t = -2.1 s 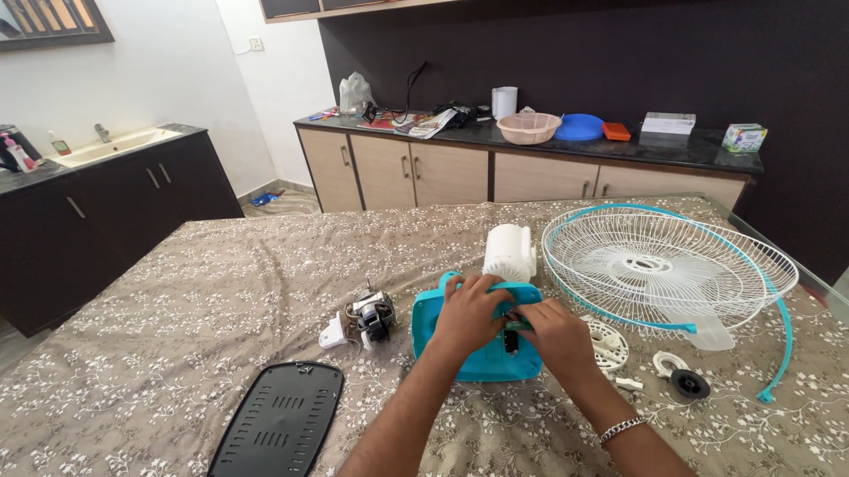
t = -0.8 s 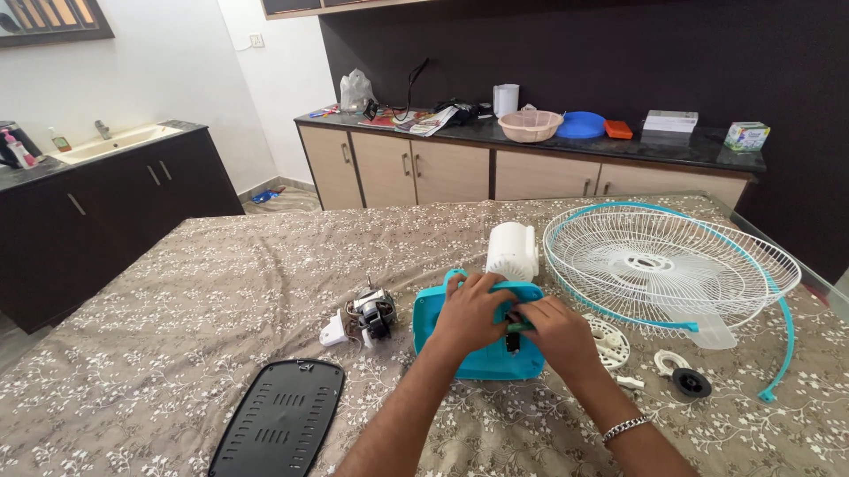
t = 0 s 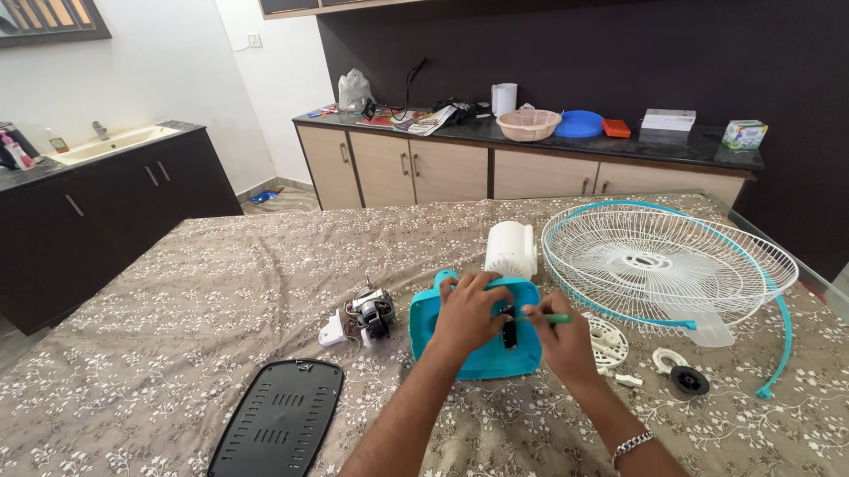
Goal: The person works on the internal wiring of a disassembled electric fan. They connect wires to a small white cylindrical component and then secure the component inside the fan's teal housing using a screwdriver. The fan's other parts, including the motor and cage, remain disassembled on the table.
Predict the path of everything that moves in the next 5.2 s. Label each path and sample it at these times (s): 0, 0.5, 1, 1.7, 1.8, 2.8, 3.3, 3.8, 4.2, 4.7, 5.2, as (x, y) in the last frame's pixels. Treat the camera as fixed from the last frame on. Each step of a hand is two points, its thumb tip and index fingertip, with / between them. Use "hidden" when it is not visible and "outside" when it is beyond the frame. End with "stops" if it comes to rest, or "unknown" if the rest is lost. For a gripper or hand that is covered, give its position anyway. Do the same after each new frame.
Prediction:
green-handled screwdriver: (549, 318) (545, 331) (544, 339) (540, 338) (540, 337) (532, 333) (531, 331) (526, 329) (525, 329) stops
right hand: (525, 309)/(538, 318) (531, 330)/(541, 322) (534, 342)/(537, 327) (534, 342)/(541, 328) (531, 341)/(542, 330) (528, 348)/(518, 328) (534, 347)/(512, 332) (520, 338)/(513, 315) (523, 345)/(515, 323) (523, 349)/(507, 327) (518, 344)/(508, 327)

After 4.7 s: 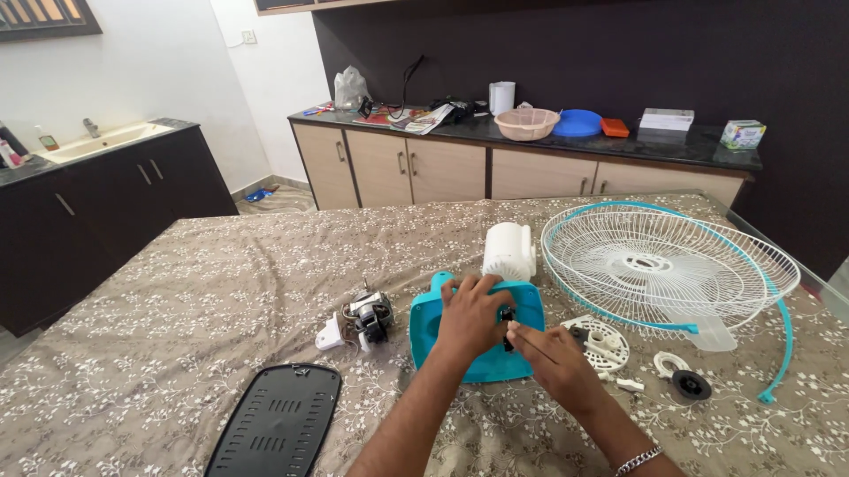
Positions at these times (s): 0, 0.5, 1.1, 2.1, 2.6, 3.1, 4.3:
green-handled screwdriver: (523, 334) (521, 333) (524, 336) (530, 383) (522, 386) (527, 387) (534, 387)
left hand: (504, 326)/(508, 310) (503, 326)/(507, 310) (501, 327)/(508, 310) (437, 314)/(427, 298) (331, 409)/(333, 394) (334, 404)/(331, 401) (421, 383)/(418, 376)
right hand: (526, 354)/(509, 332) (521, 350)/(511, 332) (521, 345)/(504, 333) (522, 390)/(518, 371) (514, 394)/(509, 380) (517, 392)/(514, 378) (514, 390)/(518, 388)

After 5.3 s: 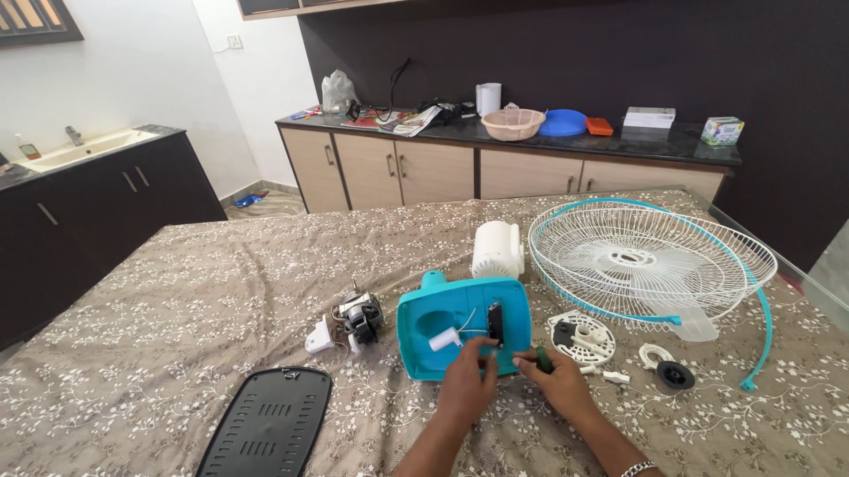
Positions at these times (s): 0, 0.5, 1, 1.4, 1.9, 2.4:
green-handled screwdriver: (543, 358) (538, 359) (536, 358) (523, 354) stops
left hand: (495, 359)/(491, 341) (484, 357)/(475, 334) (497, 360)/(484, 332) stops
right hand: (519, 363)/(518, 361) (517, 365)/(514, 358) (518, 361)/(515, 357) (504, 354)/(503, 351) stops

